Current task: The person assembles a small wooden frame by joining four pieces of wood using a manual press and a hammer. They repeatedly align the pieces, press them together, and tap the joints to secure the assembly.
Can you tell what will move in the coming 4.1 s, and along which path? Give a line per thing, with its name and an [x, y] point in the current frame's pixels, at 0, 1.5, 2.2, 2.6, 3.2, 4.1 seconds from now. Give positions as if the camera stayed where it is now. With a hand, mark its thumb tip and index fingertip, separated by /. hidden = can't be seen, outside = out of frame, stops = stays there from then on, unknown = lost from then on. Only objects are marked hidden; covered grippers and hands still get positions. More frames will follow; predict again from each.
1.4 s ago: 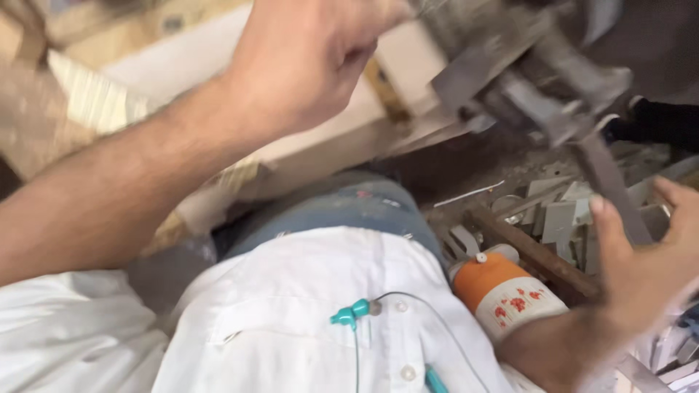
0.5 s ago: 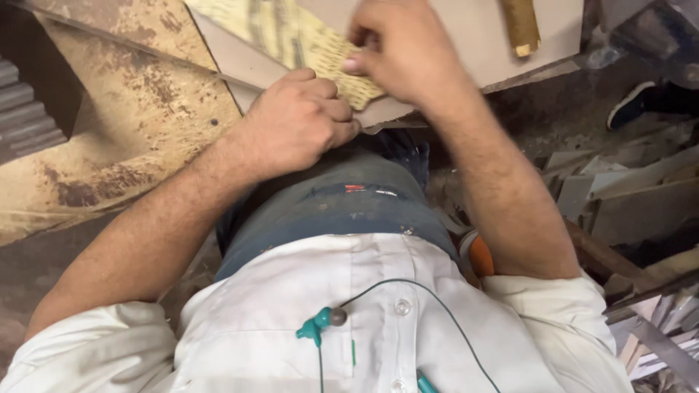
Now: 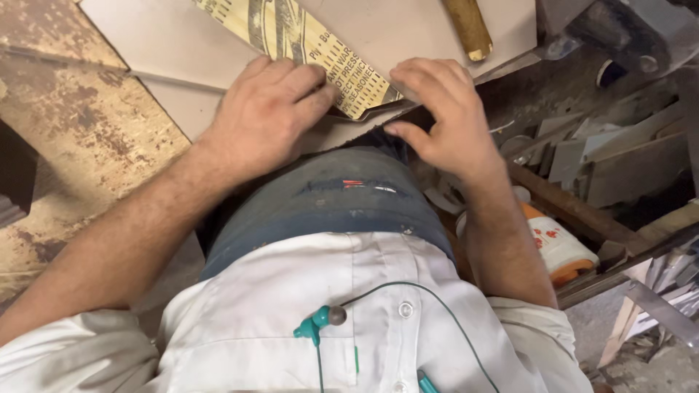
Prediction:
printed plywood template piece: [293, 44] [292, 1] outside [372, 72] stops
thin bent metal strip: [164, 79] [187, 96] [186, 99] [188, 29] outside hidden
long metal press lever: hidden hidden hidden [687, 163] [629, 192] [633, 215]
left hand: [315, 113]/[332, 85] [332, 133]/[350, 112] [334, 134]/[346, 117] [320, 97]/[371, 69] outside outside
right hand: [387, 127]/[396, 76] [379, 101]/[380, 88] [383, 102]/[381, 85] [541, 102]/[607, 74] [606, 199]/[637, 186] [591, 230]/[615, 214]

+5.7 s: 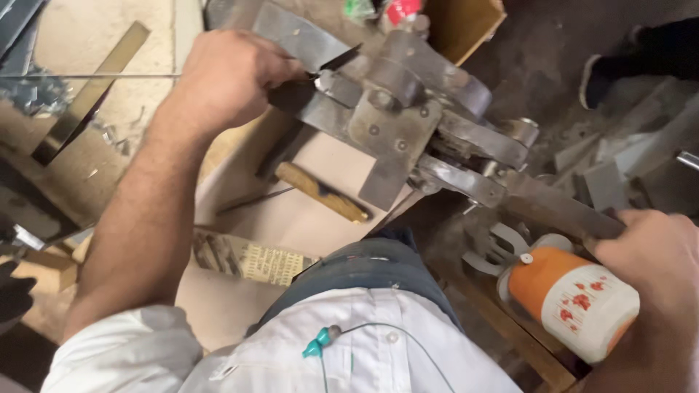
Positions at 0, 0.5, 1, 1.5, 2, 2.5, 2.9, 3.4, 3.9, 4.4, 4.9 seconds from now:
printed plywood template piece: [218, 257] [218, 257] [236, 181] [247, 156] [313, 77] [274, 122] [277, 116] [291, 118] [305, 98] [256, 204] [256, 204]
thin bent metal strip: [142, 75] [152, 134] [186, 215] [181, 200] [204, 171] [235, 159] [220, 172] [228, 166] [300, 142] [385, 115] [330, 25]
long metal press lever: [606, 227] [606, 227] [600, 121] stops
left hand: [264, 83]/[296, 71] [270, 103]/[314, 87] [211, 152]/[194, 127] [171, 153]/[166, 141] [204, 104]/[190, 77] [231, 39]/[248, 43] [235, 59]/[263, 71] [253, 68]/[271, 79] [279, 44]/[267, 52] [360, 128]/[366, 95] [323, 71]/[320, 51]
right hand: [579, 232]/[604, 213] [555, 214]/[591, 191] [300, 206]/[288, 154] [374, 140]/[427, 59] [347, 74]/[360, 37] [314, 97]/[315, 42] [316, 108]/[321, 54] [319, 114]/[325, 64] [327, 77]/[333, 55] [407, 142]/[397, 143] [454, 92]/[493, 62]

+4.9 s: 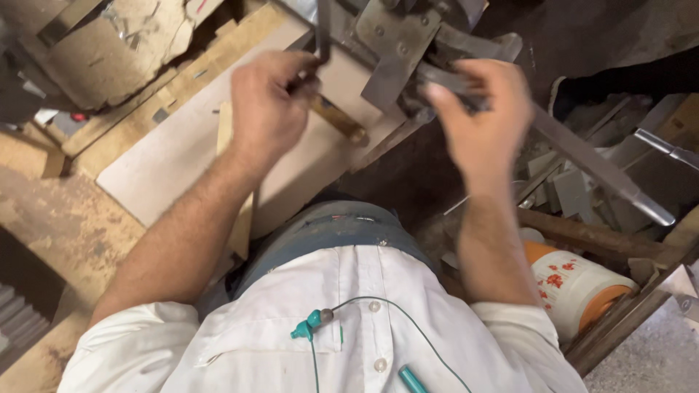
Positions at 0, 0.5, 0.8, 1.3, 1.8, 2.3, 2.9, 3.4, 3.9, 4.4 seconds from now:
thin bent metal strip: [322, 38] [318, 20] [323, 18] [332, 16] [340, 26] [336, 26] hidden hidden outside [156, 90]
long metal press lever: [590, 162] [592, 197] [595, 204] [608, 190] [604, 187] [604, 193] [600, 194] [610, 92] stops
left hand: [315, 79]/[313, 61] [310, 29]/[311, 23] [312, 37]/[313, 35] [303, 44]/[305, 41] [307, 51]/[308, 49] [306, 51]/[309, 48] [310, 52]/[311, 46] [322, 60]/[333, 46] [197, 39]/outside outside
right hand: [431, 97]/[462, 69] [536, 182]/[568, 176] [545, 196]/[560, 187] [559, 195]/[564, 184] [556, 196]/[565, 186] [552, 201]/[561, 188] [537, 192]/[546, 183] [468, 95]/[490, 40] [328, 63]/[312, 52] [251, 70]/[286, 6]

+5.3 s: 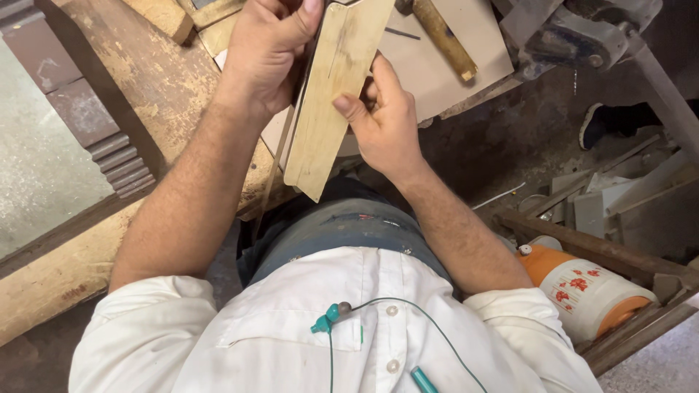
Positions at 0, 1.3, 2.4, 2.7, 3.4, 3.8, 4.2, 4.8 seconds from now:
printed plywood template piece: [333, 96] [337, 105] [305, 177] [305, 177] [305, 177] [305, 177] [305, 177] hidden
thin bent metal strip: [293, 115] [296, 118] [298, 108] [380, 10] [287, 140] [393, 4] [247, 44] [271, 42]
long metal press lever: [668, 104] [668, 104] [640, 184] [621, 197] [637, 219] [635, 225] [635, 226] [697, 223]
left hand: [313, 1]/[326, 1] [337, 70]/[346, 31] [364, 40]/[364, 26] [368, 20]/[368, 15] [373, 31]/[378, 21] [364, 36]/[379, 25] [365, 39]/[377, 29] [421, 60]/[455, 50]
right hand: [332, 95]/[351, 45] [348, 98]/[357, 55] [525, 139]/[569, 110] [539, 169]/[567, 163] [581, 196]/[590, 194] [568, 198]/[582, 196] [575, 207]/[584, 201] [583, 160]/[629, 138]

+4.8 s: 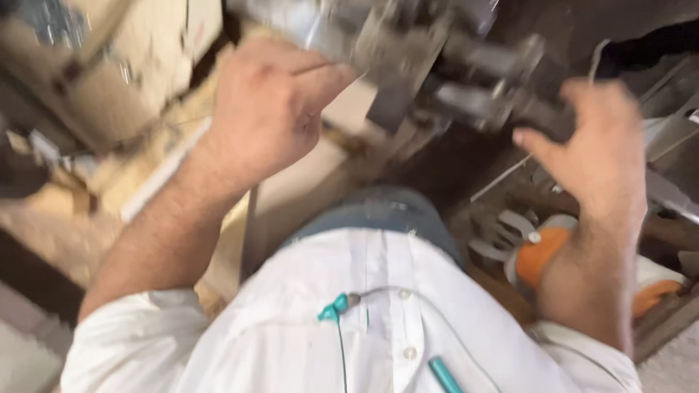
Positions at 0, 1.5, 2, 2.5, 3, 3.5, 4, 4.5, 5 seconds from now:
printed plywood template piece: hidden [263, 136] [245, 147] [227, 159] [236, 156] [242, 163] [243, 163] [242, 158] [234, 153]
thin bent metal strip: [153, 126] [227, 145] [248, 152] [241, 162] [247, 155] [232, 168] [283, 95] [277, 104] [284, 111]
left hand: [313, 95]/[340, 79] [225, 57]/[227, 61] [255, 76]/[264, 85] [276, 118]/[269, 74] [280, 114]/[276, 73] [301, 144]/[285, 80] [303, 157]/[276, 89] [300, 157]/[271, 108] [303, 164]/[276, 117]
right hand: [523, 136]/[563, 105] [295, 110]/[294, 100] [287, 123]/[290, 108] [288, 130]/[293, 112] [291, 127]/[297, 115] [297, 128]/[301, 133] [338, 117]/[346, 115] [305, 135]/[296, 94] [312, 141]/[304, 103]

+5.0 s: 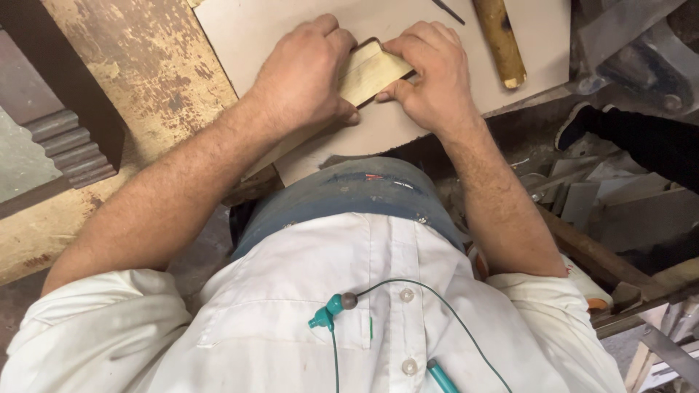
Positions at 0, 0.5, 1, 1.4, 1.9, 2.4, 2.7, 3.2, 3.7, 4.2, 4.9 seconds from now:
printed plywood template piece: [333, 100] [337, 93] [347, 166] [347, 166] [347, 166] [347, 166] [347, 166] [347, 166] [347, 166] [347, 166] [234, 52]
thin bent metal strip: [358, 46] [354, 58] [392, 37] outside [199, 7] outside outside outside outside outside [296, 12]
long metal press lever: outside outside outside outside [665, 244] [653, 239] [648, 233] [638, 230] [666, 226] [687, 162] [687, 162]
left hand: [353, 121]/[345, 49] [360, 126]/[337, 48] [390, 58]/[387, 36] [392, 19]/outside outside outside outside outside outside outside [303, 80]/[281, 25]
right hand: [373, 97]/[387, 47] [377, 102]/[394, 52] [434, 44]/[443, 38] [561, 95]/[615, 75] [574, 181]/[606, 188] [580, 204]/[603, 208] [580, 197]/[598, 197] [565, 194]/[590, 194] [585, 169]/[651, 150] [420, 106]/[437, 88] [328, 63]/outside

